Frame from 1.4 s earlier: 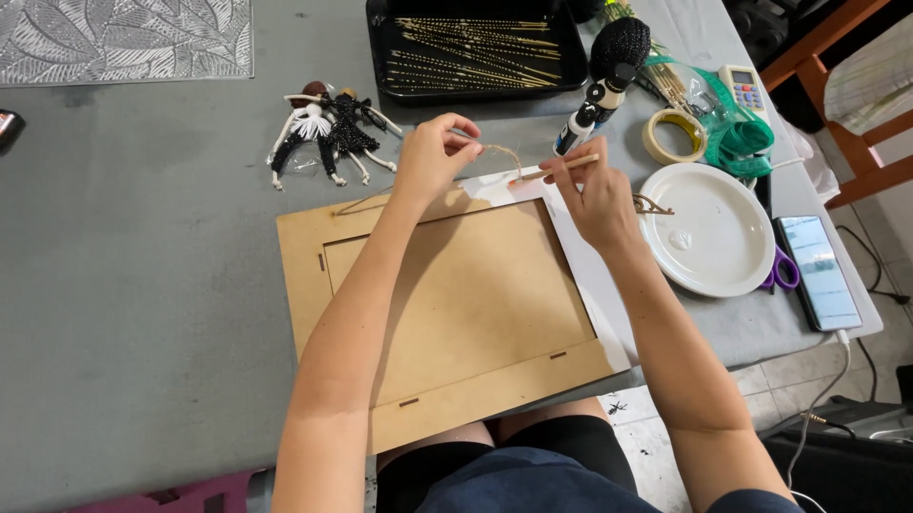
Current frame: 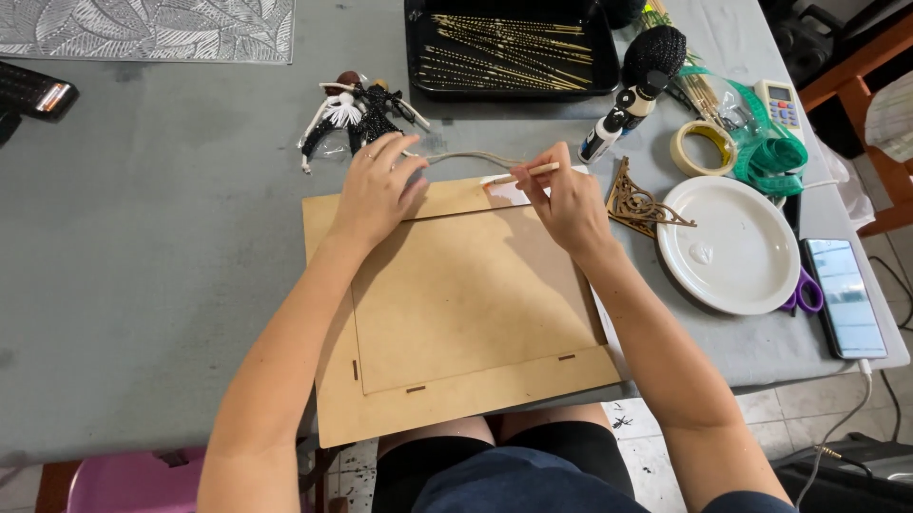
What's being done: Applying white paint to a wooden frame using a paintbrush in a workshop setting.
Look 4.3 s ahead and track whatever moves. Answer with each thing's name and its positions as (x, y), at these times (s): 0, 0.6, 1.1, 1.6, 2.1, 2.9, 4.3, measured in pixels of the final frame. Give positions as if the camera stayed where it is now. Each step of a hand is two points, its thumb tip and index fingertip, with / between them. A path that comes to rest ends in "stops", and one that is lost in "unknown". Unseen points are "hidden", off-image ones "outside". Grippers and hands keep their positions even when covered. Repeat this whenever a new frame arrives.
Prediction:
wooden-handled paintbrush with orange bristles: (525, 174) (523, 186) (515, 174) (519, 189) (526, 198) (514, 150) (524, 163)
left hand: (421, 178)/(422, 166) (419, 220)/(407, 188) (414, 219)/(400, 188) stops
right hand: (517, 171)/(535, 168) (521, 187)/(537, 179) (509, 170)/(526, 168) (516, 184)/(534, 181) (521, 194)/(540, 190) (502, 141)/(525, 137) (516, 155)/(542, 153)

